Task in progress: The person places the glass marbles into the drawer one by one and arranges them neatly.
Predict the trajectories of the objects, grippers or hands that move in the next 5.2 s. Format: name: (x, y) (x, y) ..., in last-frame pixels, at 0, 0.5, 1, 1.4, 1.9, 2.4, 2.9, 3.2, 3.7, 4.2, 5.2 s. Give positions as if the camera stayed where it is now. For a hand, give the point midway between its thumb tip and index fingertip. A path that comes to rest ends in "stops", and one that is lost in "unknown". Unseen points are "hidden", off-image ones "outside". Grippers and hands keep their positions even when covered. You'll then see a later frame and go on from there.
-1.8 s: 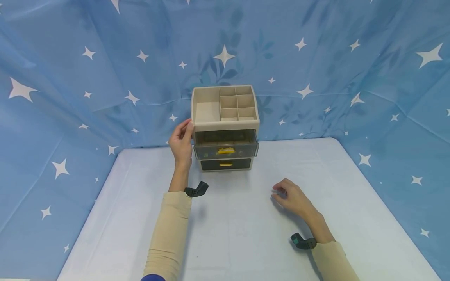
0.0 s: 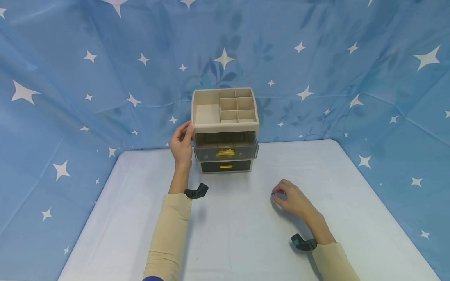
blue glass marble: (273, 194) (271, 189) (267, 182) (265, 175) (260, 166) (257, 151) (253, 142) (252, 142) hidden hidden hidden
right hand: (277, 197) (274, 192) (270, 184) (268, 178) (265, 168) (262, 153) (258, 144) (257, 143) (258, 143) (265, 146) (275, 167)

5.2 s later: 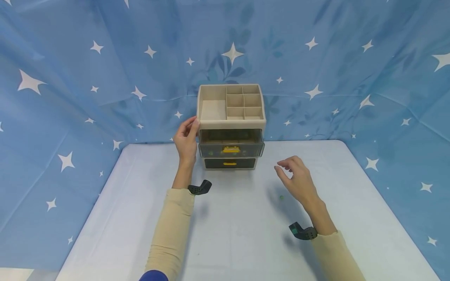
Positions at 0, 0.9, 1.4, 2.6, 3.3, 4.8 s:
green glass marble: (281, 197) (281, 197) (281, 197) (281, 198) (281, 191) (267, 154)
right hand: (281, 167) (285, 183) (285, 193) (285, 199) (286, 193) (272, 156)

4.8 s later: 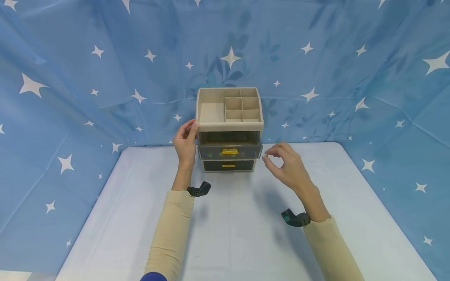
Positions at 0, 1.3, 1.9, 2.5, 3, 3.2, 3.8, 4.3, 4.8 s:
green glass marble: (265, 155) (253, 141) hidden hidden hidden hidden hidden hidden hidden
left hand: (199, 122) (199, 122) (199, 122) (198, 122) (201, 127) (204, 132) (205, 145) (204, 148) (205, 144)
right hand: (270, 157) (257, 142) (259, 144) (262, 146) (264, 150) (265, 150) (265, 150) (264, 149) (264, 143)

